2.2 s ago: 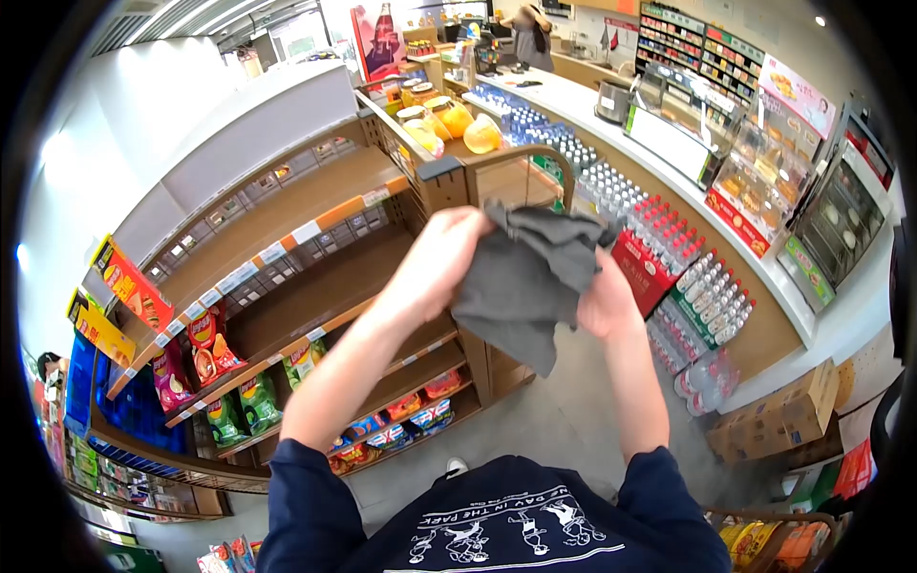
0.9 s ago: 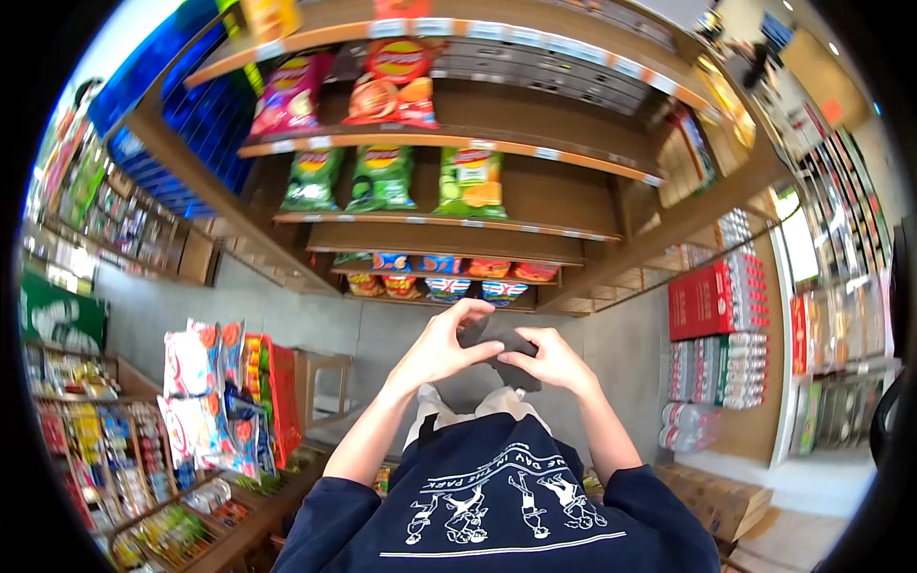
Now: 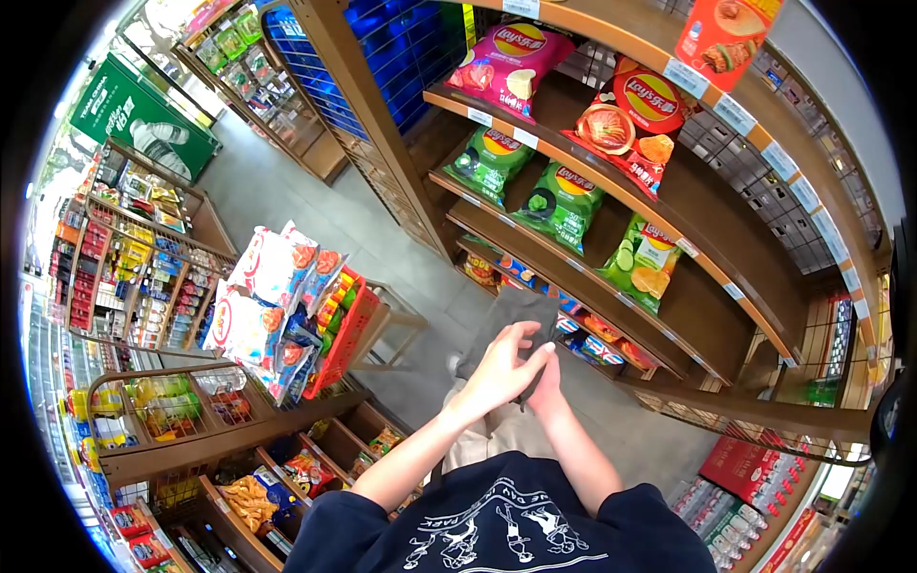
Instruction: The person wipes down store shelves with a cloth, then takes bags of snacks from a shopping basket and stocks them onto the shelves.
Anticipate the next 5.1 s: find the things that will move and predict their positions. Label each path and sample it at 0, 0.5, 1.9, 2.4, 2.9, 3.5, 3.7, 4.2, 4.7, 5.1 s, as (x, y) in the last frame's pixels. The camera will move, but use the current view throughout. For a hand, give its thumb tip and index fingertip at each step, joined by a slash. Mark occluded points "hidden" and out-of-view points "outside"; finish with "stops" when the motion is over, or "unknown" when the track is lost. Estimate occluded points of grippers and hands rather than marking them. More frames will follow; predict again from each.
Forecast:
dark gray cleaning cloth: (513, 322) (535, 298) (567, 221) (483, 204) (495, 186) (485, 190) (494, 170) (502, 221) (519, 221) (532, 210)
left hand: (550, 351)/(532, 320) (458, 263)/(455, 257) (480, 245)/(477, 229) (480, 243)/(476, 228) (478, 243)/(475, 228) (480, 243)/(475, 227) (480, 244)/(475, 228) (482, 243)/(478, 228) (530, 234)/(521, 208) (540, 229)/(531, 206)
right hand: (539, 342)/(514, 333) (554, 290)/(539, 286) (570, 216)/(559, 207) (488, 222)/(477, 206) (495, 199)/(498, 179) (488, 199)/(490, 179) (486, 180)/(492, 161) (504, 243)/(504, 219) (546, 279)/(557, 268) (544, 279)/(556, 267)

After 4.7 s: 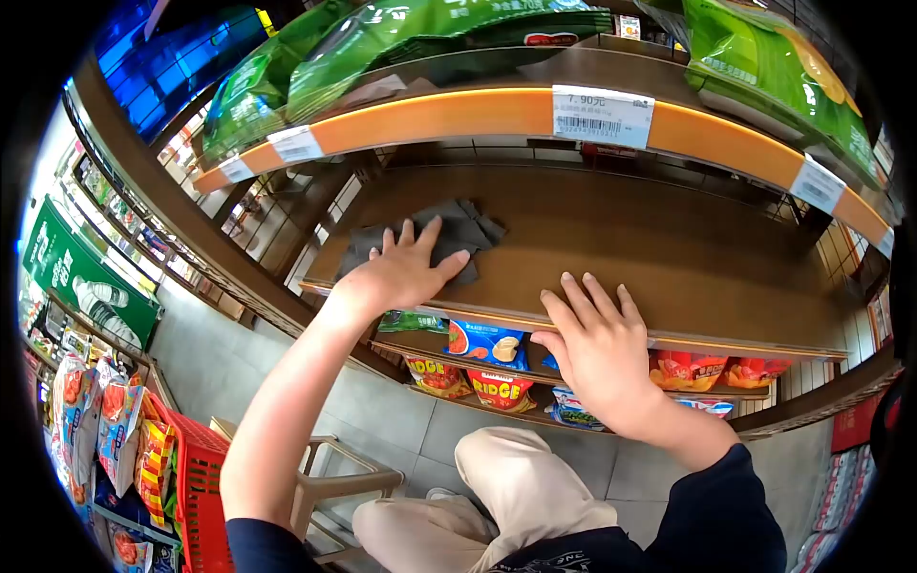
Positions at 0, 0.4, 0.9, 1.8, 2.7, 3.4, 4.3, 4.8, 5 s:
dark gray cleaning cloth: (430, 241) (453, 219) (444, 187) (449, 182) (452, 177) (526, 219) (526, 194) (593, 214) (604, 221)
left hand: (459, 254)/(427, 218) (483, 243)/(453, 218) (468, 185)/(451, 179) (478, 194)/(460, 174) (480, 194)/(461, 171) (543, 247)/(527, 208) (549, 221)/(537, 184) (613, 243)/(600, 202) unknown
right hand: (540, 339)/(555, 297) (536, 339)/(550, 298) (533, 336)/(548, 294) (539, 335)/(555, 294) (634, 373)/(646, 319) (648, 385)/(665, 330) (657, 388)/(671, 339) (653, 391)/(671, 336) (652, 393)/(672, 337)

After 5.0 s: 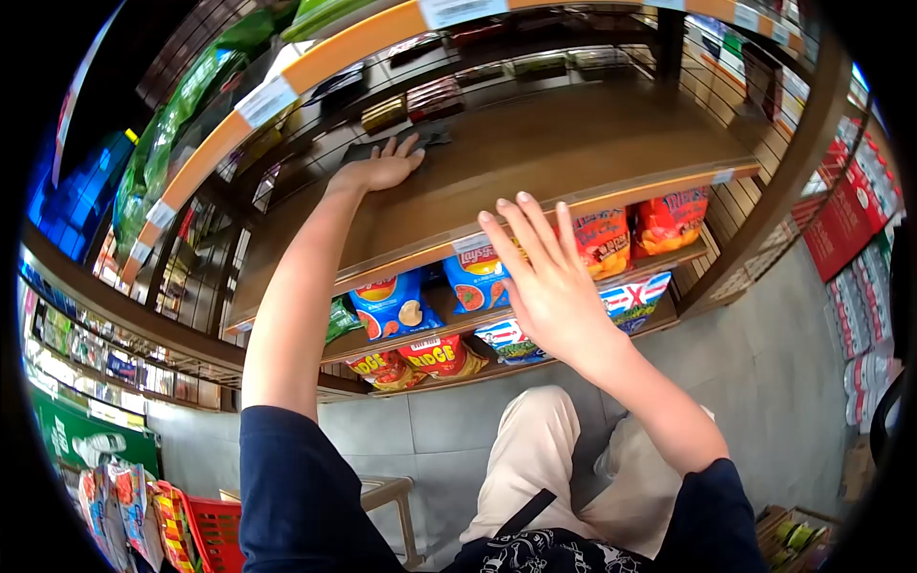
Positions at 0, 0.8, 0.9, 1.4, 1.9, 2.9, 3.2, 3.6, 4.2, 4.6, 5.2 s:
dark gray cleaning cloth: (430, 163) (479, 167) (482, 178) (488, 126) (538, 159) (563, 158) (563, 159) (558, 161) (610, 100) (664, 150) (695, 136)
right hand: (523, 282)/(495, 218) (523, 254)/(526, 192) (561, 221)/(577, 164) (584, 228)/(603, 179) (592, 233)/(609, 179) (655, 216)/(666, 160) (673, 216)/(684, 164) (674, 231)/(687, 174) (680, 222)/(688, 172) (676, 226)/(688, 173) (679, 231)/(688, 175)

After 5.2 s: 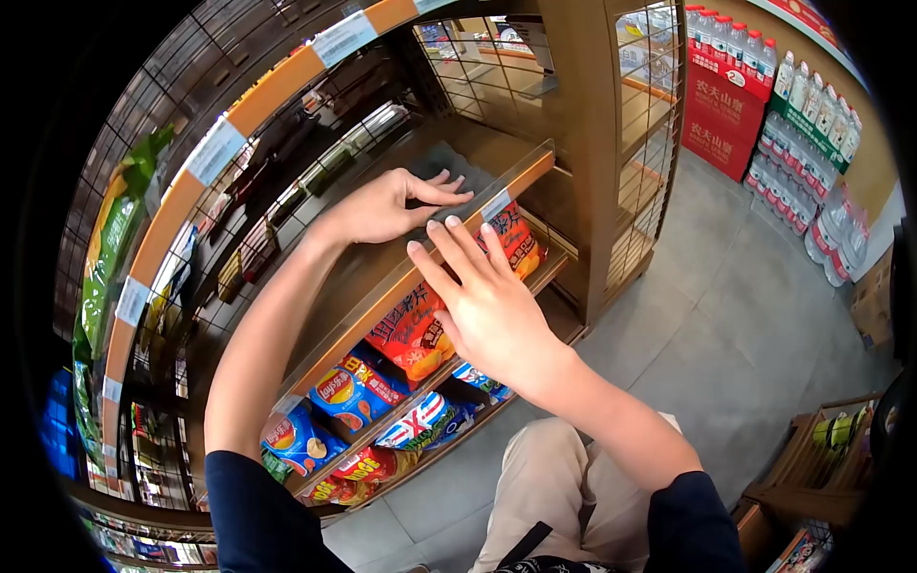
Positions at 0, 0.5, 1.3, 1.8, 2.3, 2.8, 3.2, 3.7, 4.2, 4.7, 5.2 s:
dark gray cleaning cloth: (447, 178) (502, 140) (446, 146) (481, 178) (417, 215) (411, 221) (302, 333) (290, 348) (279, 354) (272, 367) (269, 368)
left hand: (429, 216)/(467, 197) (477, 151)/(508, 139) (440, 147)/(439, 141) (494, 158)/(491, 177) (322, 388)/(288, 358) (273, 425)/(237, 409) (271, 421)/(240, 406) (278, 427)/(239, 411) (279, 422)/(238, 411) (280, 449)/(235, 422) (244, 548)/(235, 542)
right hand: (451, 307)/(424, 249) (444, 303)/(424, 244) (442, 305)/(425, 247) (439, 303)/(418, 249) (433, 224)/(418, 183) (419, 223)/(457, 213) (301, 337)/(335, 322) (277, 345)/(313, 338) (265, 365)/(297, 369) stops

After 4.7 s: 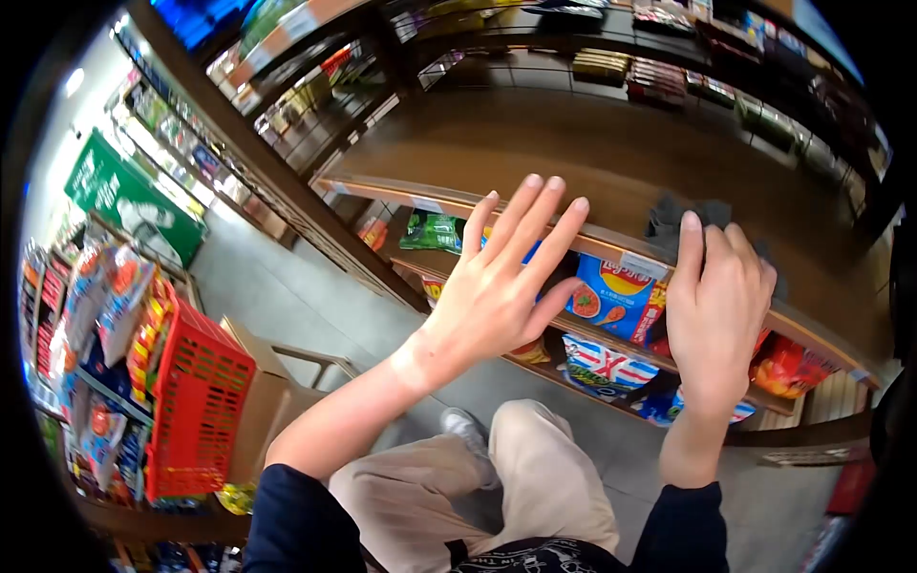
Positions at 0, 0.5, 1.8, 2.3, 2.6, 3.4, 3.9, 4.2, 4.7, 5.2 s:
dark gray cleaning cloth: (695, 232) (686, 225) (429, 177) (427, 176) (390, 172) (327, 161) (264, 217) (284, 218) (325, 205) (336, 204)
left hand: (560, 280)/(570, 201) (330, 288)/(322, 263) (385, 233)/(372, 181) (354, 205)/(318, 174) (356, 206)/(329, 174) (329, 210)/(312, 198) (306, 221)/(250, 213) (308, 236)/(274, 217) (337, 201)/(328, 196) (350, 201)/(336, 189)
right hand: (693, 223)/(696, 260) (695, 219)/(701, 259) (434, 183)/(472, 190) (423, 173)/(462, 182) (384, 173)/(420, 172) (317, 157)/(343, 154) (246, 196)/(252, 181) (272, 201)/(286, 165) (334, 177)/(374, 154) (344, 183)/(380, 155)

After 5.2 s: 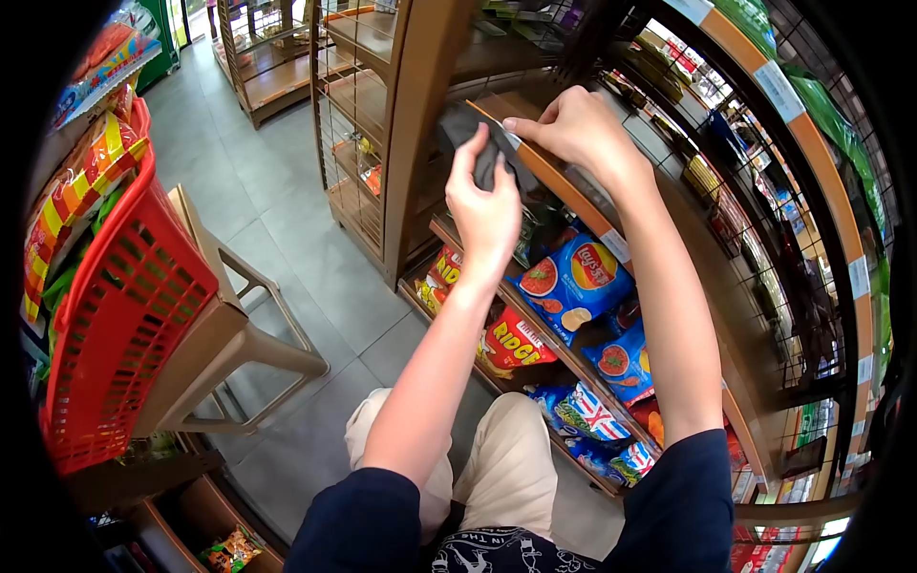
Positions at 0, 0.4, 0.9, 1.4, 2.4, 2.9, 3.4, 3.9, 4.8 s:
dark gray cleaning cloth: (477, 146) (513, 167) (563, 211) (605, 254) (673, 356) (688, 385) (713, 447) (700, 468) (718, 426)
left hand: (503, 159)/(487, 129) (535, 181)/(523, 160) (574, 223)/(560, 190) (620, 264)/(608, 242) (672, 378)/(684, 341) (671, 411)/(704, 378) (672, 456)/(716, 452) (687, 467)/(712, 457) (693, 388)/(719, 386)
right hand: (509, 133)/(561, 139) (508, 123)/(548, 131) (617, 239)/(644, 197) (618, 231)/(637, 216) (717, 370)/(730, 332) (717, 370)/(729, 334) (773, 438)/(788, 397) (686, 476)/(711, 459) (719, 423)/(737, 425)

